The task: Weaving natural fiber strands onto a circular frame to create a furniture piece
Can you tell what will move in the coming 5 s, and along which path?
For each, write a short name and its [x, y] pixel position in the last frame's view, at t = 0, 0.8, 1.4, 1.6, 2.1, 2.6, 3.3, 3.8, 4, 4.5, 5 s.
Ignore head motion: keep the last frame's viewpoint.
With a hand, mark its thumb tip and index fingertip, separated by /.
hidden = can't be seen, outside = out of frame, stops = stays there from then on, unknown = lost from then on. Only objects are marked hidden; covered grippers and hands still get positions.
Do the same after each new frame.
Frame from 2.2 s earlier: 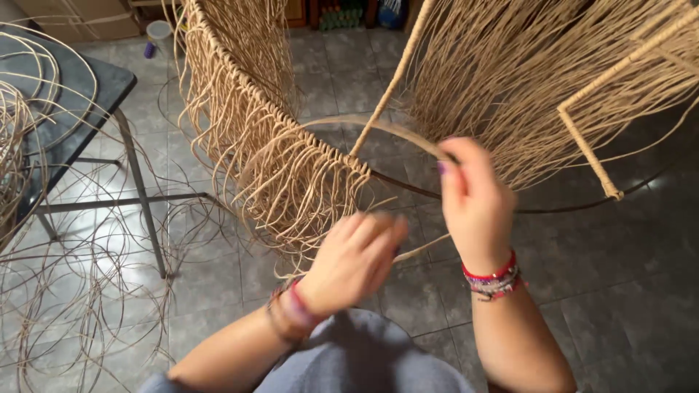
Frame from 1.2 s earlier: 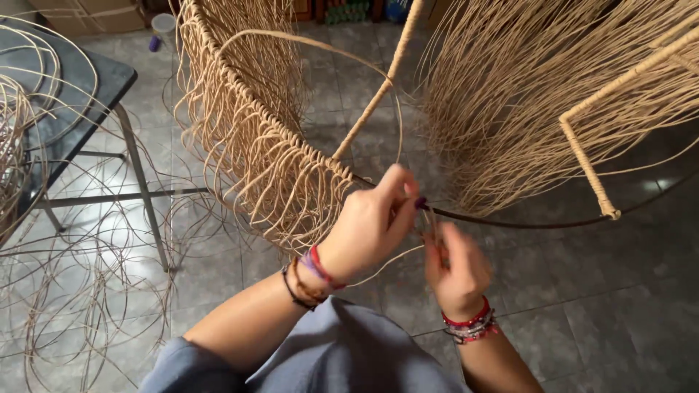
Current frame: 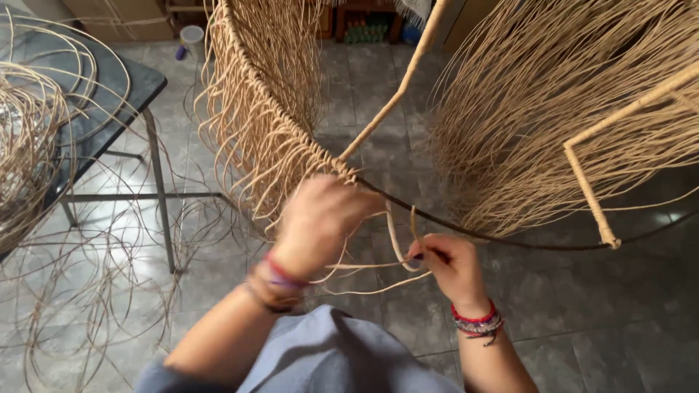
long tan fiber strand: [408, 242] [408, 236] [378, 212] [374, 214] [313, 230] [344, 190] [339, 179] [324, 172] [324, 169] [322, 167] [276, 171]
left hand: [360, 205]/[377, 198] [344, 191]/[361, 185] [334, 208]/[355, 198] [237, 167]/[250, 159] [346, 226]/[376, 205] [334, 134]/[346, 145] [323, 99]/[332, 130] [299, 73]/[298, 115] [302, 70]/[300, 109] [301, 57]/[299, 96] [233, 96]/[271, 144]
right hand: [416, 246]/[411, 251] [407, 245]/[401, 250] [380, 235]/[371, 238] [380, 233]/[370, 233] [369, 226]/[360, 237] [355, 225]/[354, 221] [347, 215]/[336, 208] [331, 206]/[316, 215] [331, 203]/[316, 209] [329, 202]/[316, 207] [323, 207]/[307, 207]

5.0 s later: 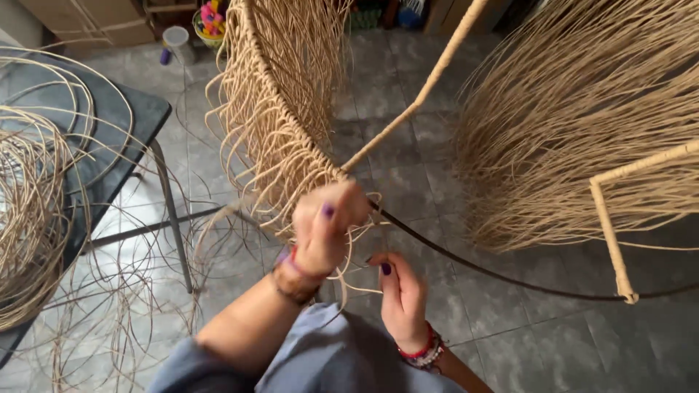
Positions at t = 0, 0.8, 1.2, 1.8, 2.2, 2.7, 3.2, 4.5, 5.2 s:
long tan fiber strand: [351, 249] [356, 237] [364, 232] [360, 216] [332, 224] [324, 204] hidden hidden hidden
circular metal frame with fiber fringe: [355, 162] [355, 162] [355, 162] [355, 162] [314, 167] [330, 164] [366, 158] [400, 134] [400, 134]
left hand: [329, 205]/[355, 234] [334, 133]/[327, 181] [353, 122]/[344, 166] [321, 245]/[330, 284] [297, 231]/[295, 261] [320, 243]/[327, 248] [355, 272]/[369, 215] [35, 225]/[34, 201] [84, 159]/[114, 155]
right hand: [390, 268]/[371, 268] [369, 258]/[367, 291] [368, 261]/[366, 293] [355, 275]/[345, 261] [373, 232]/[383, 235] [374, 225]/[381, 227] [401, 217]/[403, 200] [146, 194]/[134, 172] [115, 132]/[96, 126]

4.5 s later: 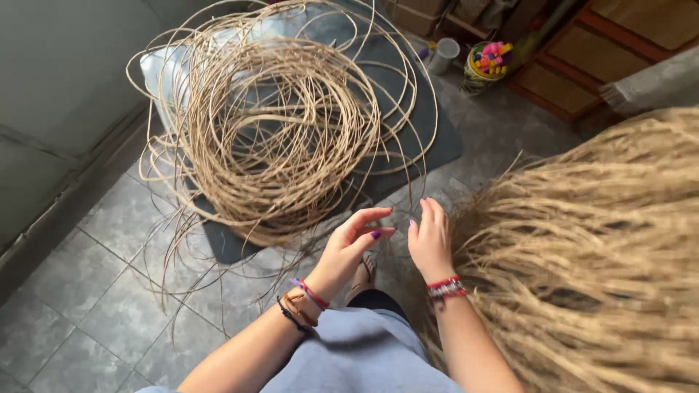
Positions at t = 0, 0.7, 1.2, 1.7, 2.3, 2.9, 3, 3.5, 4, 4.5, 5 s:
long tan fiber strand: [435, 126] [445, 85] [415, 118] [404, 136] [467, 225] outside outside outside outside outside outside
left hand: [379, 233]/[389, 212] [421, 185]/[436, 192] [392, 87]/[404, 90] [424, 173]/[431, 193] [472, 234]/[475, 256] outside outside outside outside outside outside
right hand: [413, 223]/[421, 201] [436, 162]/[430, 149] [461, 241]/[457, 231] [438, 277]/[433, 270] [443, 375]/[430, 373] outside outside outside outside outside outside

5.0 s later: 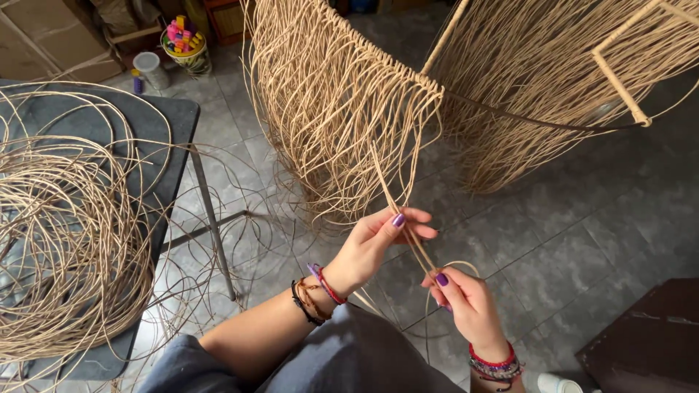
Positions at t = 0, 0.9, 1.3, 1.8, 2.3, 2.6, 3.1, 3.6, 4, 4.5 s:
long tan fiber strand: [421, 253] [443, 236] [436, 271] [413, 263] [411, 243] [413, 231] [406, 191] [432, 161] [515, 107] [511, 121]
left hand: [399, 219]/[425, 219] [349, 207]/[358, 202] [425, 274]/[426, 264] [383, 278]/[407, 227] [376, 253]/[377, 217] [381, 225]/[393, 217] [346, 150]/[360, 150] [360, 135]/[373, 127] [454, 168]/[456, 152] [484, 141]/[479, 144]
right hand: [442, 275]/[425, 290] [530, 284]/[516, 281] [451, 275]/[445, 278] [436, 273]/[433, 273] [439, 259]/[434, 260] [439, 249]/[433, 248] [465, 237]/[459, 249] [505, 194]/[498, 198] [590, 103]/[565, 106] [521, 130]/[532, 98]

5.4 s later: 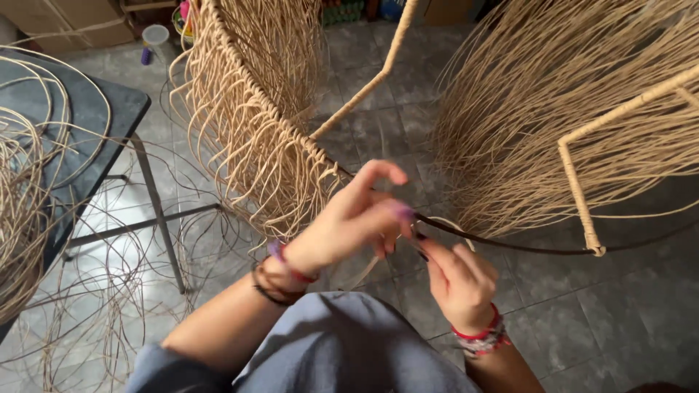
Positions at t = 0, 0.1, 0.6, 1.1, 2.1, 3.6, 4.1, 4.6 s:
long tan fiber strand: [421, 221] [406, 234] [410, 217] [407, 218] [376, 213] [337, 166] [336, 161] [310, 172]
left hand: [405, 213]/[403, 192] [369, 213]/[389, 216] [278, 187]/[275, 185] [272, 170]/[282, 160] [228, 190]/[224, 173] [331, 100]/[332, 132] [332, 82]/[330, 118] [247, 172]/[260, 213]
right hand: [430, 251]/[424, 243] [430, 251]/[420, 243] [421, 240]/[415, 235] [410, 233]/[406, 228] [377, 235]/[366, 231] [339, 214]/[332, 211] [341, 213]/[334, 207] [309, 225]/[312, 208]

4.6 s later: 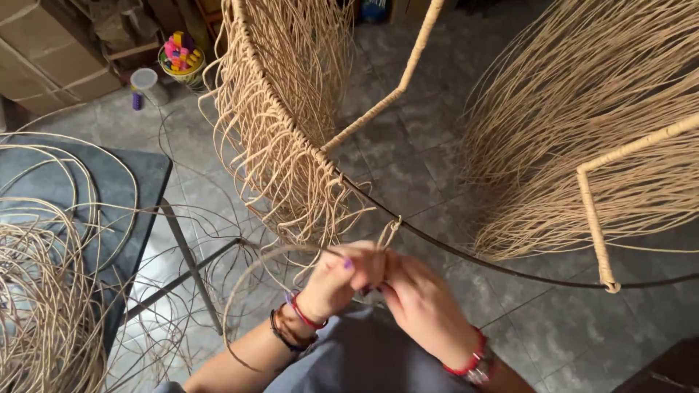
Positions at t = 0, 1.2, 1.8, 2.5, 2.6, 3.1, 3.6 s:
long tan fiber strand: [388, 235] [361, 208] hidden hidden hidden hidden hidden
long tan fiber strand: hidden hidden hidden [123, 147] [123, 147] [123, 147] [153, 242]
circular metal frame with fiber fringe: [336, 144] [362, 141] [275, 133] stops
left hand: [349, 262]/[355, 291] [350, 232]/[366, 201] [320, 246]/[316, 223] [58, 351]/[63, 326] [57, 344]/[56, 319] [58, 311]/[69, 289] outside
right hand: [386, 281]/[387, 264] [437, 218]/[432, 205] [362, 276]/[352, 244] [114, 351]/[81, 328] [108, 328]/[75, 308] [110, 229]/[96, 221] [94, 248]/[87, 253]

